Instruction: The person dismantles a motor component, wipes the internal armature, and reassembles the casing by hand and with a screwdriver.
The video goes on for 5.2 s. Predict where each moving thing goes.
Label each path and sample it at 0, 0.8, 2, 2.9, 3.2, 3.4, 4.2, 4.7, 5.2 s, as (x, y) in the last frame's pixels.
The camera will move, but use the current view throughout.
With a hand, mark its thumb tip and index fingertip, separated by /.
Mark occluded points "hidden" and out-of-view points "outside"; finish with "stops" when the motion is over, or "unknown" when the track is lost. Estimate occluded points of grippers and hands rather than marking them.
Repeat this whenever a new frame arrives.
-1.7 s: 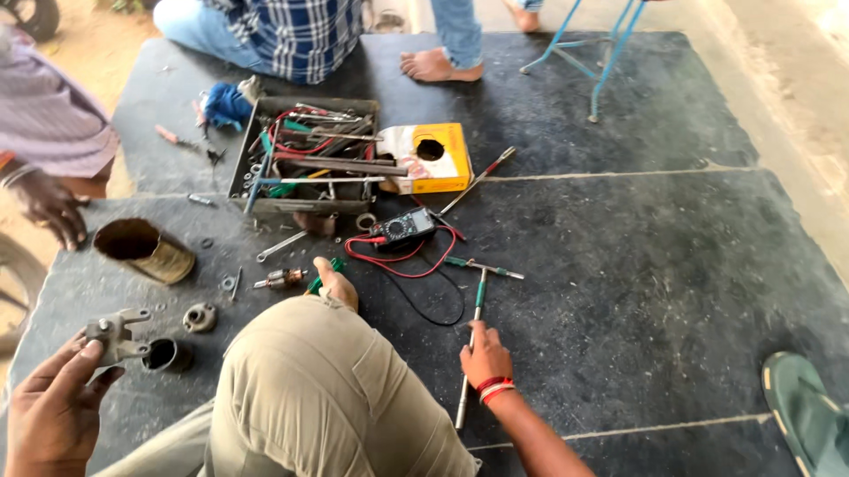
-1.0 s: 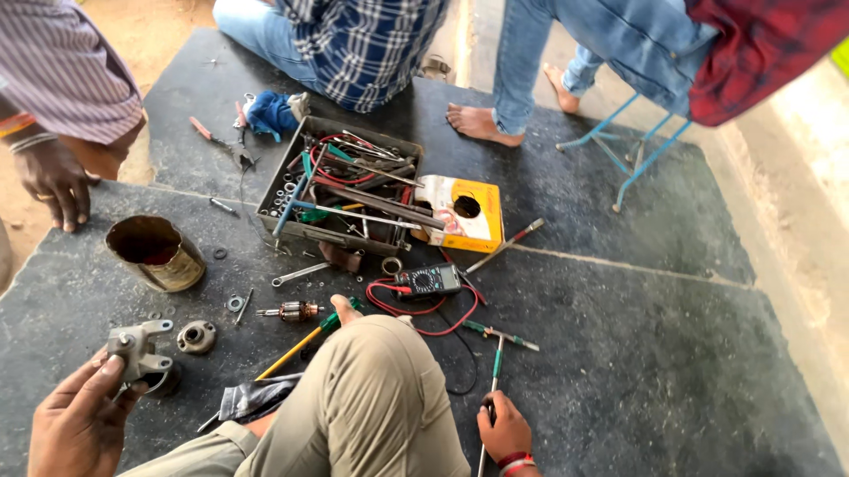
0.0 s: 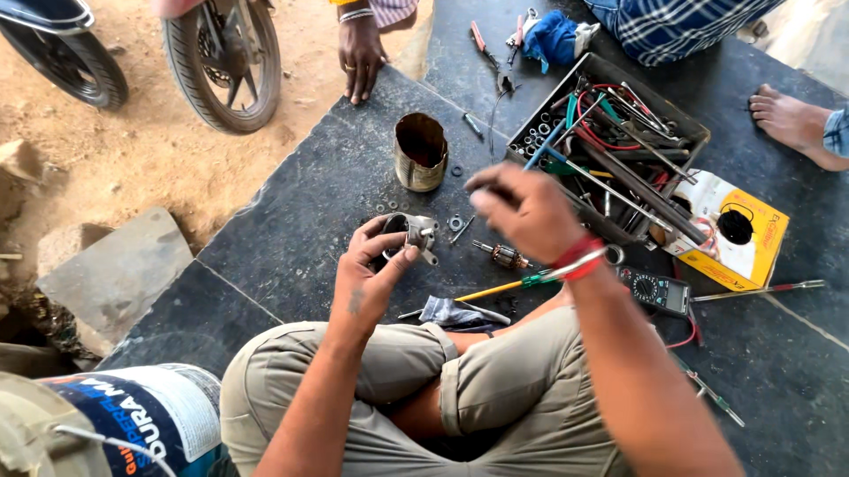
round metal motor end housing: (409, 238) (389, 231) (388, 229) (375, 235) (393, 222) (393, 224) (385, 225) (384, 238) (386, 234)
left hand: (414, 253)/(410, 234) (409, 258)/(401, 236) (400, 254)/(376, 206) (398, 260)/(358, 205) (409, 251)/(373, 197) (408, 251)/(373, 196) (407, 246)/(397, 230) (407, 256)/(397, 234) (406, 254)/(397, 235)
right hand: (477, 202)/(474, 189) (427, 242)/(425, 229) (426, 237)/(422, 226) (420, 241)/(415, 228) (436, 230)/(432, 222) (434, 229)/(431, 221) (426, 233)/(426, 225) (425, 240)/(424, 229) (423, 242)/(425, 228)

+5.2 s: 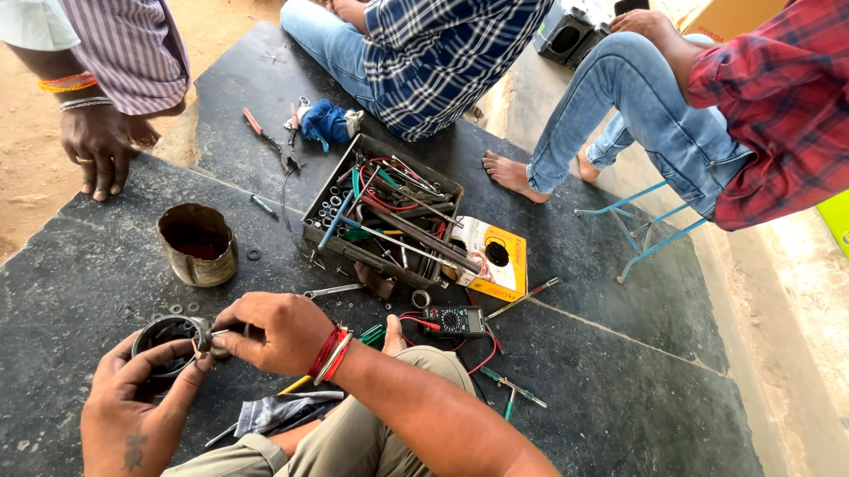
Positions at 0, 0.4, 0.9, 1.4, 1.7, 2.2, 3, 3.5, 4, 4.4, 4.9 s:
round metal motor end housing: (170, 347) (167, 346) (187, 334) (185, 333) (177, 341) (181, 338) (194, 334) (205, 335) (205, 333) (198, 332) (189, 327)
small metal washer: hidden hidden hidden hidden (228, 307) (270, 260) (247, 298) (247, 306) hidden hidden hidden
left hand: (202, 363)/(186, 345) (196, 361)/(184, 343) (209, 350)/(203, 333) (212, 347)/(205, 329) (198, 349)/(194, 334) (197, 348)/(192, 332) (208, 349)/(208, 331) (207, 348)/(212, 330) (226, 350)/(218, 335) (213, 351)/(212, 333) (200, 338)/(199, 319)
right hand: (219, 344)/(221, 328) (219, 340)/(216, 322) (231, 330)/(219, 308) (225, 331)/(210, 312) (236, 315)/(227, 295) (278, 268)/(265, 255) (255, 307)/(245, 284) (262, 294)/(248, 282) (245, 329)/(235, 312) (232, 323)/(231, 311) (288, 258)/(268, 261)

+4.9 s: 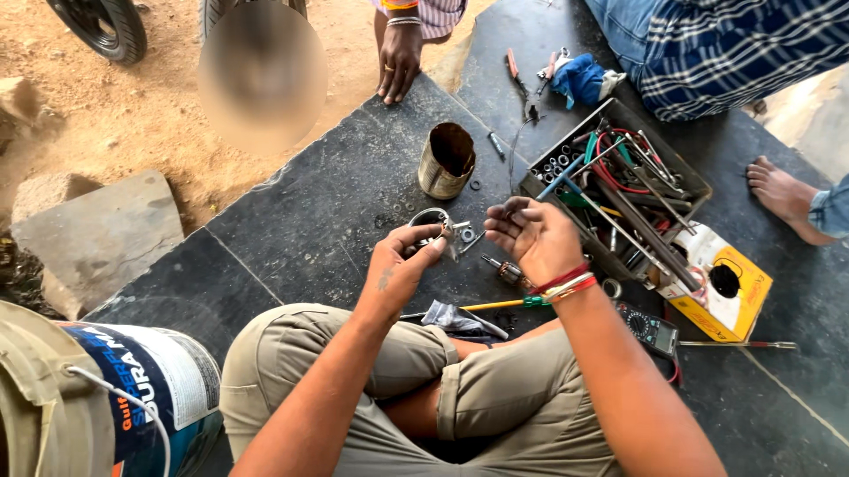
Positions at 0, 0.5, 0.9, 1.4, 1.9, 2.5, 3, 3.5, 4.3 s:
round metal motor end housing: (434, 232) (432, 227) (432, 230) (433, 230) (435, 228) (440, 231) (444, 235) (445, 230) (436, 214)
left hand: (440, 244)/(441, 229) (435, 239)/(439, 225) (436, 241)/(440, 227) (437, 241)/(441, 227) (439, 241)/(444, 227) (444, 244)/(447, 232) (439, 236)/(448, 231) (438, 234)/(450, 225) (432, 224)/(439, 212)
right hand: (525, 208)/(506, 204) (525, 208)/(506, 191) (514, 228)/(501, 203) (514, 212)/(504, 195) (495, 224)/(480, 211) (487, 223)/(479, 216) (476, 218)/(470, 213) (464, 231)/(463, 213) (479, 259)/(467, 251)

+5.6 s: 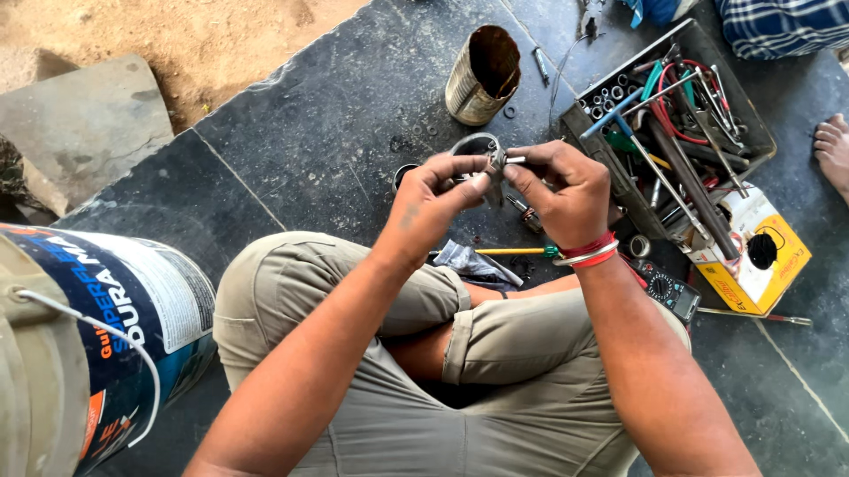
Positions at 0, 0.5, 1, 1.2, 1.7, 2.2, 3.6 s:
round metal motor end housing: (479, 162) (462, 153) (468, 155) (464, 155) (453, 150) (461, 148) (466, 153)
left hand: (481, 180)/(489, 164) (470, 168)/(475, 150) (477, 177)/(482, 158) (473, 177)/(479, 157) (469, 172)/(469, 153) (478, 175)/(478, 153) (477, 184)/(482, 159)
right hand: (511, 166)/(514, 151) (484, 232)/(490, 221) (475, 237)/(482, 230) (477, 237)/(482, 232) (505, 171)/(507, 167) (510, 164)/(518, 147) (498, 170)/(500, 158)

